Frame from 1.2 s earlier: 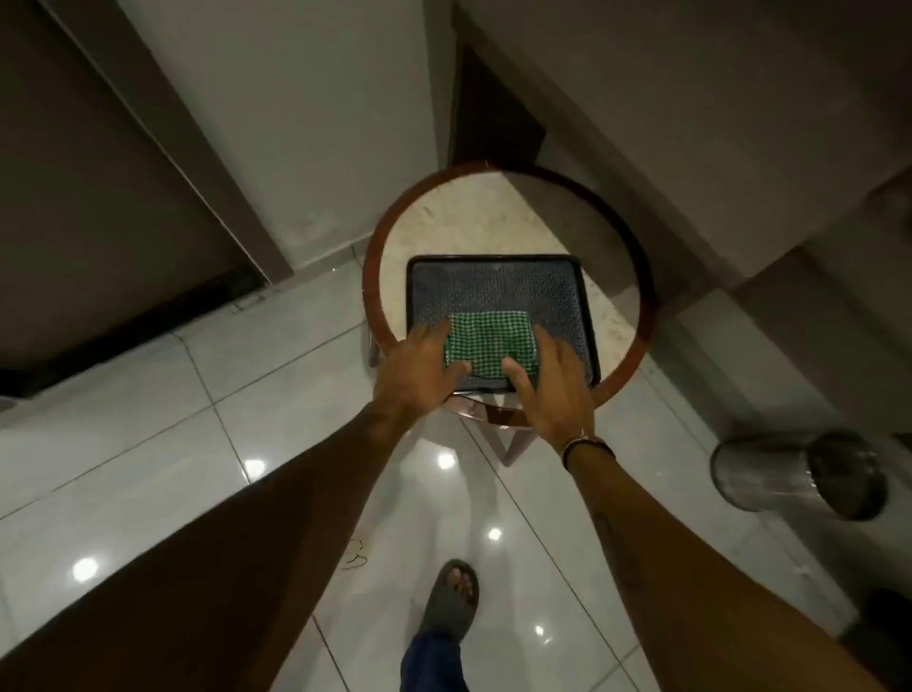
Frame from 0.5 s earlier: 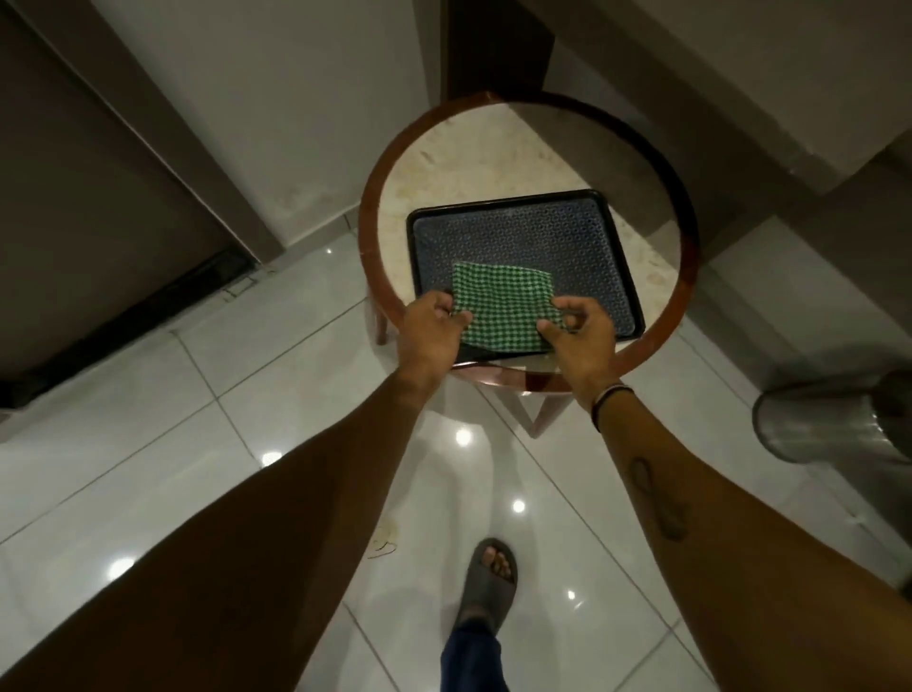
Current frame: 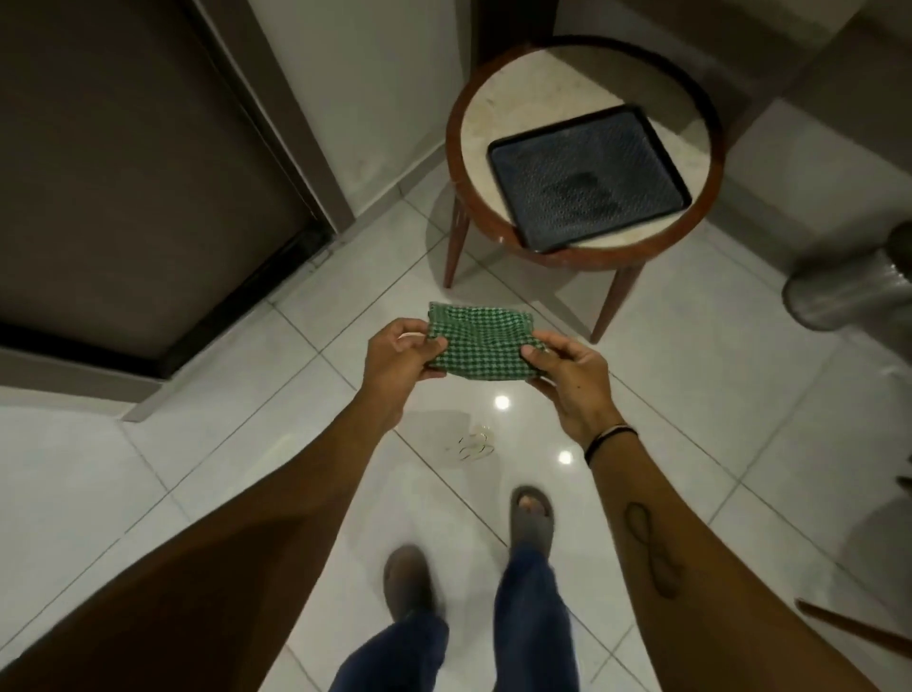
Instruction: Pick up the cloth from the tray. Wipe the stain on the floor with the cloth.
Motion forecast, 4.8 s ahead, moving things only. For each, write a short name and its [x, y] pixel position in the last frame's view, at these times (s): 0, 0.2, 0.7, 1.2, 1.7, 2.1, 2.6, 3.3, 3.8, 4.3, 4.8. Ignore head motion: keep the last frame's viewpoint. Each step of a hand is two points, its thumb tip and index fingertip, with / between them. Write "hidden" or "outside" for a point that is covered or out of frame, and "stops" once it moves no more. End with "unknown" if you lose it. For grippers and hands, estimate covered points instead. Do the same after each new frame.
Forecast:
green checkered cloth: [482, 341] [458, 411] [471, 513] [475, 485] [477, 500] [471, 493] [484, 485] [520, 496] [502, 499] [495, 484] [471, 490]
left hand: [441, 345]/[432, 334] [419, 424]/[412, 400] [445, 518]/[450, 513] [459, 498]/[453, 478] [440, 501]/[426, 473] [438, 503]/[427, 472] [438, 503]/[425, 473] [441, 493]/[414, 455] [443, 504]/[414, 456] stops
right hand: [526, 354]/[530, 338] [498, 426]/[508, 403] [499, 522]/[501, 513] [489, 506]/[500, 479] [463, 519]/[471, 490] [455, 508]/[464, 480] [466, 491]/[477, 467] [509, 508]/[517, 483] [489, 511]/[497, 484] [487, 491]/[488, 469] [459, 499]/[466, 472]

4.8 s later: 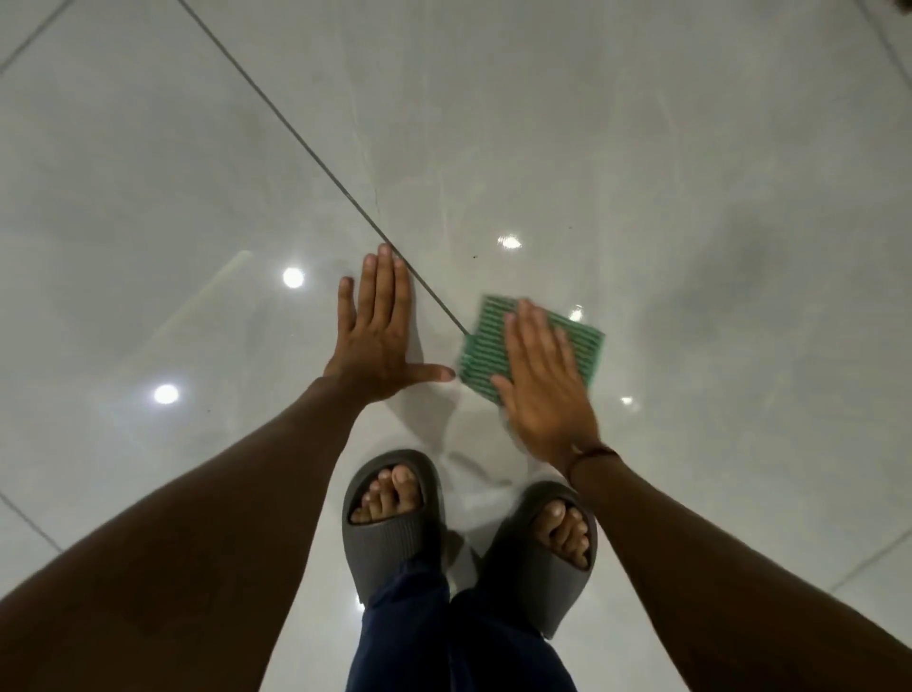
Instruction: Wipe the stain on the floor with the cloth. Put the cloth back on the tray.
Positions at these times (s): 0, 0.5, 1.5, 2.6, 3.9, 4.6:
green checkered cloth: [530, 354] [494, 267] [445, 147] [685, 275] [574, 403] hidden
left hand: [463, 374]/[395, 263] [463, 373]/[394, 258] [430, 369]/[331, 274] [468, 391]/[409, 297] [506, 397]/[457, 341] unknown
right hand: [499, 370]/[520, 310] [458, 287]/[468, 226] [403, 160]/[416, 98] [645, 263]/[693, 232] [617, 452]/[591, 372] unknown

